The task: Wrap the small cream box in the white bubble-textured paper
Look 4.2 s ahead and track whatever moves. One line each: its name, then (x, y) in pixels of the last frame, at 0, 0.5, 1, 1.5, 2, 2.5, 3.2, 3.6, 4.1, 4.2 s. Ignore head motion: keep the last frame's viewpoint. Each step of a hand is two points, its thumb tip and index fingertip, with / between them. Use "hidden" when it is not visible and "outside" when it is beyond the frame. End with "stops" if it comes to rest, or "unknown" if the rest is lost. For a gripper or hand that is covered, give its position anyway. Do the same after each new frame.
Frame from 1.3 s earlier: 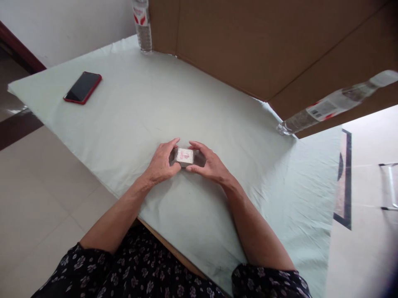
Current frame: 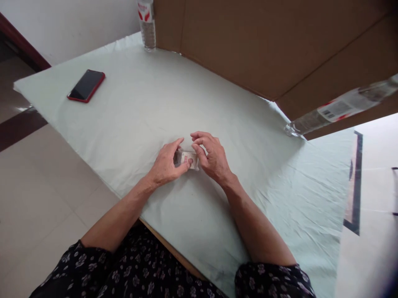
small cream box with red logo: (189, 161) (191, 174) (183, 176) (186, 169) (188, 167) (188, 159) (188, 159) (187, 158) (254, 163) (254, 164)
white bubble-textured wrapping sheet: (189, 159) (194, 159) (190, 162) (197, 153) (193, 154) (191, 145) (186, 162) stops
left hand: (190, 162)/(186, 139) (190, 161)/(186, 139) (186, 157)/(189, 148) (176, 148)/(179, 141) (183, 154)/(177, 146) (162, 142)/(159, 133) (171, 176)/(177, 161) (180, 176)/(181, 152) (182, 180)/(180, 153) (182, 180)/(180, 153)
right hand: (194, 144)/(192, 148) (203, 122)/(201, 129) (203, 133)/(204, 136) (210, 141)/(211, 144) (200, 144)/(196, 145) (223, 134)/(225, 133) (202, 185)/(195, 179) (190, 167)/(189, 151) (250, 167)/(261, 155) (250, 168)/(264, 154)

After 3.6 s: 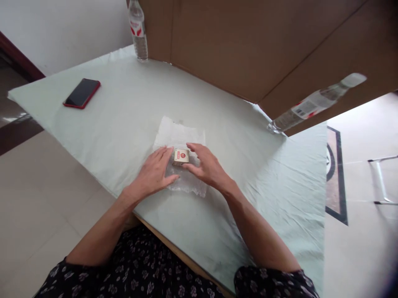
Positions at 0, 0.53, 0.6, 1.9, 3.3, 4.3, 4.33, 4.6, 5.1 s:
small cream box with red logo: (181, 156) (242, 159) (243, 159) (222, 155) (180, 156) (178, 164) stops
white bubble-textured wrapping sheet: (182, 156) (182, 156) (182, 156) (182, 156) (182, 156) (183, 145) stops
left hand: (175, 174)/(175, 151) (178, 178)/(174, 152) (177, 178)/(175, 153) (169, 176)/(168, 150) (169, 189)/(173, 170) (174, 159)/(171, 163) stops
right hand: (184, 164)/(182, 149) (239, 162)/(248, 151) (239, 163)/(250, 150) (215, 161)/(220, 148) (189, 180)/(183, 178) (181, 162)/(186, 167) stops

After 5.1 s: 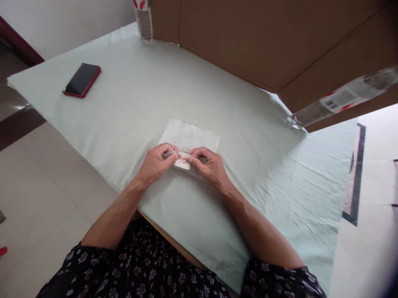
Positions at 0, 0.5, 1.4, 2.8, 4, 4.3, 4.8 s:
white bubble-textured wrapping sheet: (190, 146) (188, 145) (186, 146) (190, 144) (198, 152) stops
left hand: (179, 155)/(175, 159) (179, 154)/(176, 157) (159, 154)/(150, 144) (170, 152)/(167, 154) (180, 160)/(184, 159) (182, 165)/(186, 162) (185, 166)/(188, 164)
right hand: (187, 157)/(193, 162) (189, 161)/(186, 160) (178, 163)/(175, 162) (179, 162)/(174, 160) (213, 161)/(212, 159) (211, 173)/(217, 163) (199, 162)/(214, 143)

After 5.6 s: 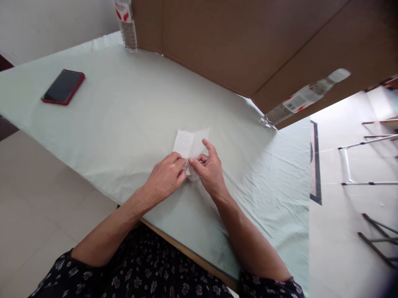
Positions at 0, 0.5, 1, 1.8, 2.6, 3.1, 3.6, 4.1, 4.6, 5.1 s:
small cream box with red logo: (187, 170) (185, 168) (186, 170) hidden (184, 168) (184, 177) (181, 169) (183, 161) stops
white bubble-textured wrapping sheet: (190, 151) (185, 150) (184, 149) (183, 152) (186, 164) (184, 175) (181, 163) (184, 157) stops
left hand: (180, 168)/(185, 167) (180, 170)/(185, 152) (181, 166)/(184, 162) (183, 166)/(190, 161) (182, 166)/(181, 151) (173, 180)/(180, 168) (181, 158)/(177, 162) (183, 164)/(181, 144) (181, 164)/(178, 140) (182, 165)/(179, 140)
right hand: (190, 158)/(200, 140) (189, 172)/(193, 146) (196, 167)/(190, 145) (182, 143)/(188, 145) (189, 166)/(185, 166) (189, 182)/(182, 172) (188, 160)/(183, 159) (182, 166)/(184, 147) (182, 169)/(184, 147) (182, 170)/(185, 146)

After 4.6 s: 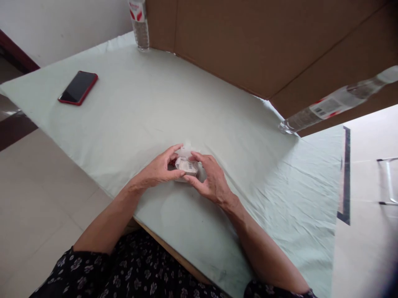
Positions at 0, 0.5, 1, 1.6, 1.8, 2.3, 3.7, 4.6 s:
small cream box with red logo: (187, 167) (186, 167) (187, 169) (187, 171) (187, 171) (185, 168) (181, 159) (181, 159)
left hand: (185, 171)/(183, 145) (185, 172)/(185, 144) (186, 169)/(183, 143) (187, 165)/(185, 144) (187, 165)/(185, 144) (187, 160)/(186, 148) (166, 146)/(170, 141) (123, 180)/(112, 162)
right hand: (185, 176)/(188, 153) (185, 178)/(190, 152) (184, 171)/(195, 146) (192, 148)/(193, 141) (191, 147)/(192, 140) (193, 159)/(191, 150) (181, 172)/(190, 142) (204, 180)/(206, 164)

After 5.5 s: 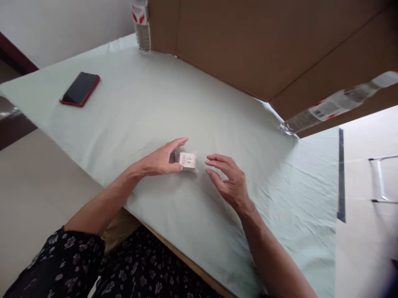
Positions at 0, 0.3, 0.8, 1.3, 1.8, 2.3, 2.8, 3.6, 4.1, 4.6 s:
small cream box with red logo: (187, 161) (186, 160) (185, 160) (186, 165) (189, 167) (188, 172) (186, 175) (187, 165) (189, 156) (189, 159)
white bubble-textured wrapping sheet: (187, 161) (185, 160) (185, 160) (186, 164) (189, 156) (188, 158) (187, 163) (195, 151) (189, 145) (187, 158)
left hand: (181, 167)/(186, 140) (183, 169)/(187, 142) (185, 168)/(189, 142) (187, 170)/(190, 143) (190, 172)/(189, 138) (182, 156)/(186, 147) (177, 152)/(186, 142) (172, 150)/(168, 154) (171, 151)/(176, 142) (178, 157)/(181, 153)
right hand: (208, 169)/(203, 164) (193, 165)/(188, 159) (192, 159)/(189, 162) (195, 153)/(192, 156) (200, 124)/(198, 131) (210, 124)/(208, 131) (198, 145)/(198, 151) (212, 139)/(211, 143) (209, 140)/(206, 137) (200, 184)/(198, 187)

